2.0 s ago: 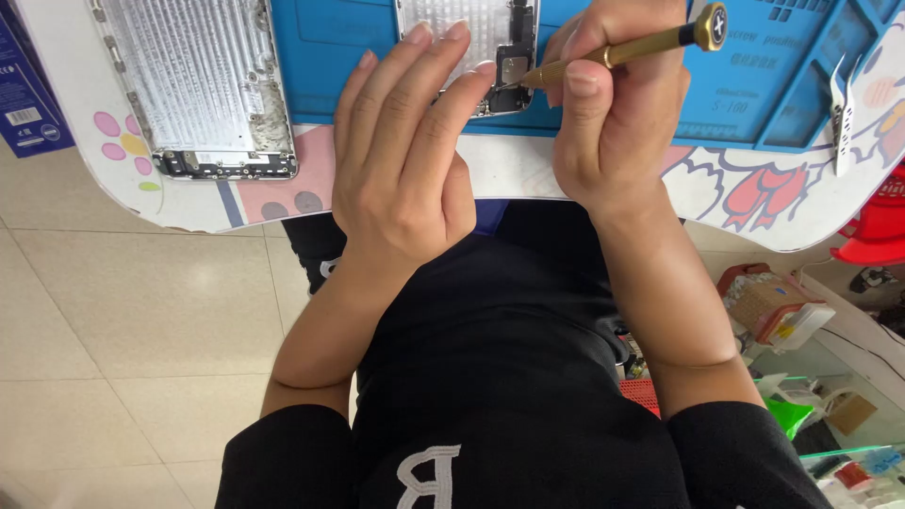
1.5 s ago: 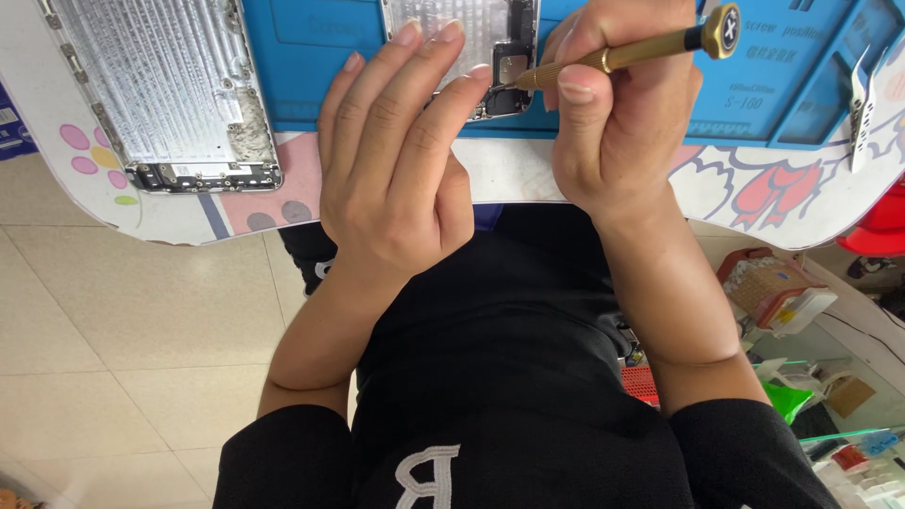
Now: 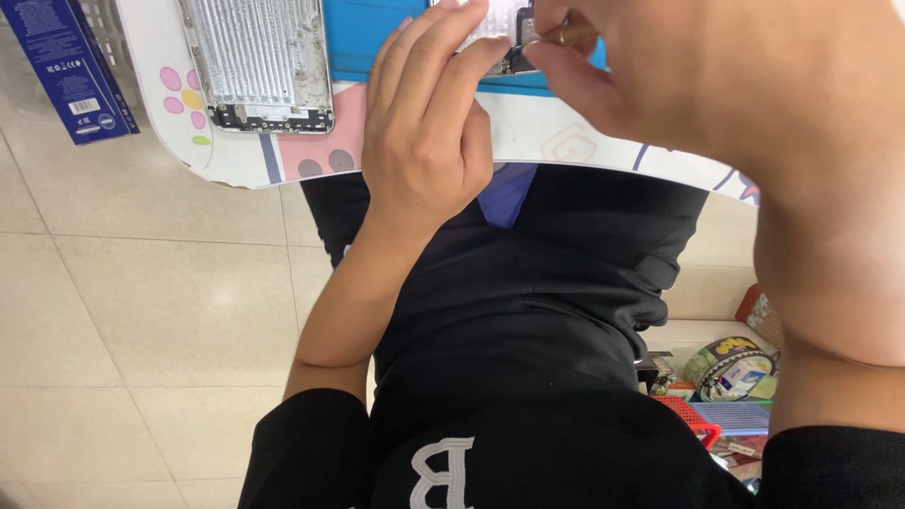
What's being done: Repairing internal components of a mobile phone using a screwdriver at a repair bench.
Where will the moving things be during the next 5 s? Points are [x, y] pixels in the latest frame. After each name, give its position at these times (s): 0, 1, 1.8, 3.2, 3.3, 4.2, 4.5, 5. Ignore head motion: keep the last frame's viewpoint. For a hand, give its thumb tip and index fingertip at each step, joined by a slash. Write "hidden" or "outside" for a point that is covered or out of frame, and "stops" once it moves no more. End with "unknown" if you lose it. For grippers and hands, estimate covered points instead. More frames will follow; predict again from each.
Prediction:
gold precision screwdriver: [560, 34] [557, 44] [590, 28] [759, 29] [760, 37] [604, 154] [631, 146] [618, 154]
small antenna flex part with thin wire: hidden hidden hidden [687, 20] [680, 37] [522, 111] [494, 14] [507, 6]
left hand: [460, 92]/[492, 42] [457, 94]/[484, 53] [458, 89]/[488, 43] [496, 92]/[499, 56] [507, 96]/[502, 63] [529, 123]/[536, 75] [497, 33]/outside outside
right hand: [593, 57]/[606, 52] [539, 59]/[603, 48] [542, 49]/[609, 42] [701, 20]/[725, 8] [692, 36]/[712, 29] [559, 158]/[551, 129] [585, 148]/[575, 133] [584, 151]/[570, 141]

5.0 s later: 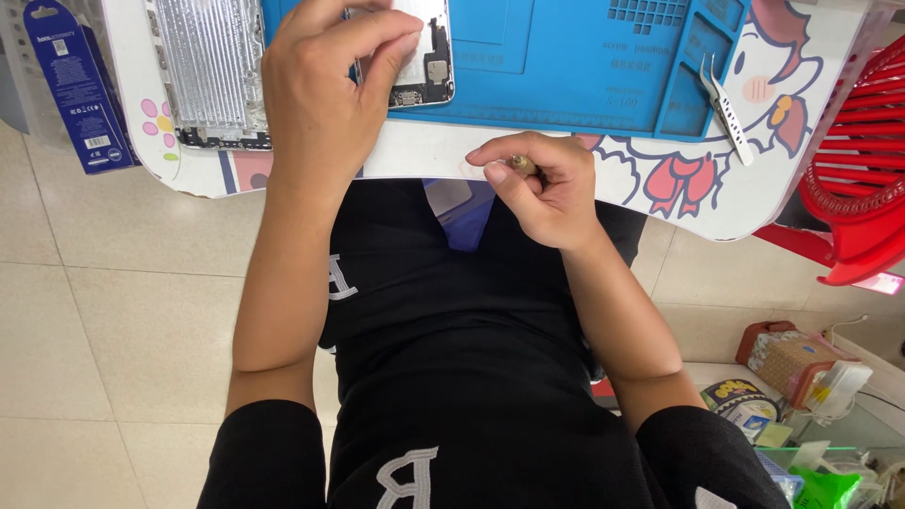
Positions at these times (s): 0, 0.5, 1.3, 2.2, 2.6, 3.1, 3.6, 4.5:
gold precision screwdriver: [523, 167] [518, 168] [514, 165] [512, 169] [510, 169] [508, 171] [509, 171] [499, 47]
small antenna flex part with thin wire: [400, 47] [411, 41] [421, 43] [420, 32] [414, 39] [419, 38] [423, 39] [419, 27]
left hand: [408, 41]/[407, 32] [390, 17]/[388, 7] [404, 52]/[402, 42] [419, 55]/[392, 30] [401, 52]/[402, 32] [413, 52]/[398, 34] [413, 53]/[404, 36] [403, 47]/[399, 26]
right hand: [494, 165]/[481, 156] [492, 166]/[480, 161] [488, 166]/[477, 161] [487, 167]/[474, 162] [485, 170]/[474, 163] [484, 171]/[471, 163] [484, 170]/[473, 163] [519, 47]/[457, 6]

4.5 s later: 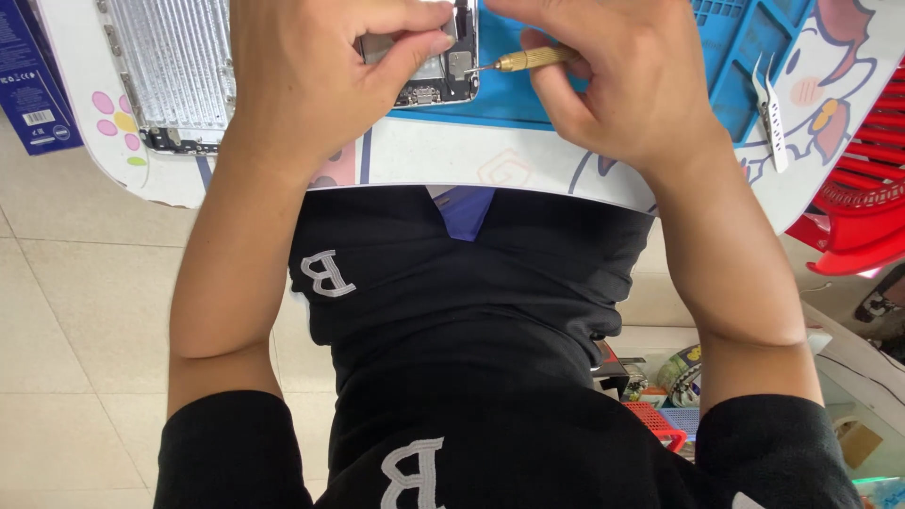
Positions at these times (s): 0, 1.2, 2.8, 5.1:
gold precision screwdriver: [549, 57] [516, 62] [537, 50] hidden
right hand: [569, 55]/[505, 7] [529, 58]/[495, 21] [510, 48]/[533, 31] unknown

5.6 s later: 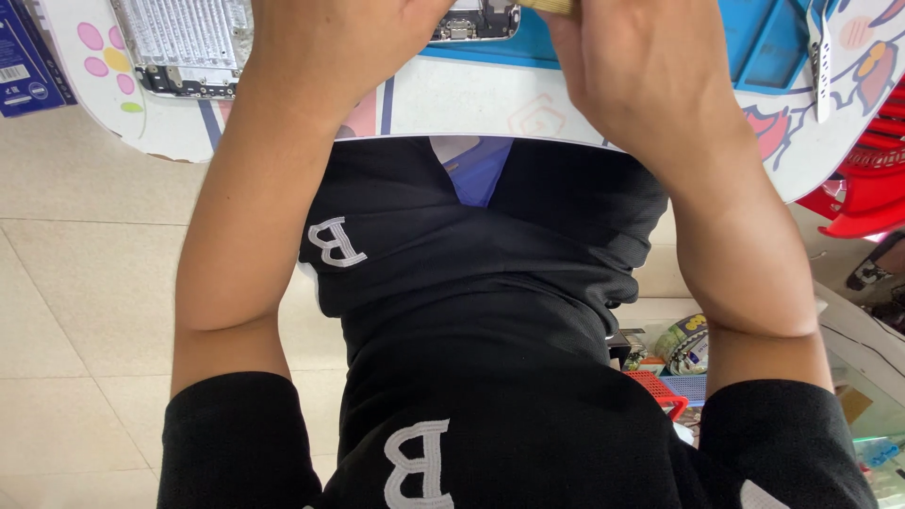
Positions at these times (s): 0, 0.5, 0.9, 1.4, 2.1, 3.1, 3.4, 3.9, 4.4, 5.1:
gold precision screwdriver: [552, 6] outside [663, 12] [681, 35] [670, 9] [680, 28] [682, 29] [682, 28] [678, 26] [685, 6]
right hand: [576, 22]/[576, 3] [630, 10]/outside [638, 9]/[660, 7] [646, 33]/[663, 17] outside/[641, 10] [666, 12]/[643, 29] [665, 14]/[643, 31] [665, 12]/[647, 19] [666, 9]/[640, 32] outside/[653, 11]

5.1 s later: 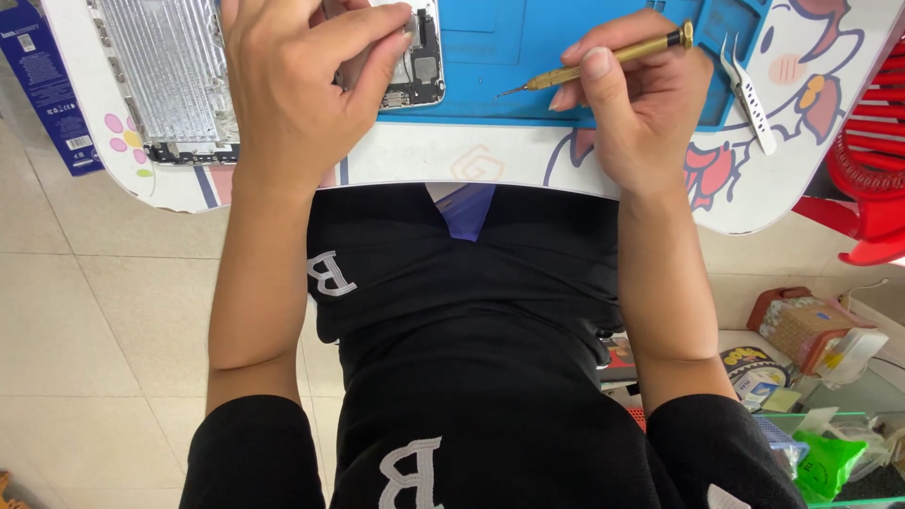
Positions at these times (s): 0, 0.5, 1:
gold precision screwdriver: [608, 59] [609, 33] hidden
right hand: [592, 49]/[584, 65] [591, 34]/[592, 26] unknown

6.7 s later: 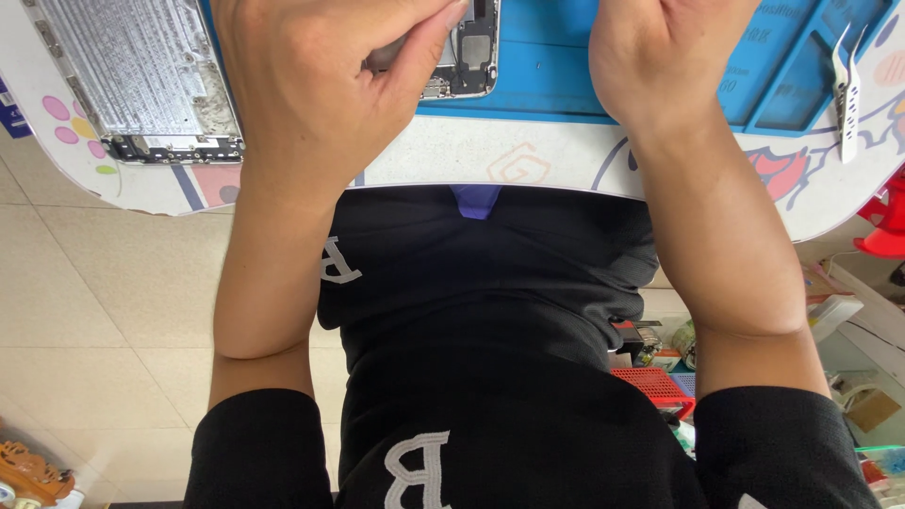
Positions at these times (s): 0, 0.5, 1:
left hand: [450, 8]/outside [459, 57]/outside [440, 39]/[441, 21]

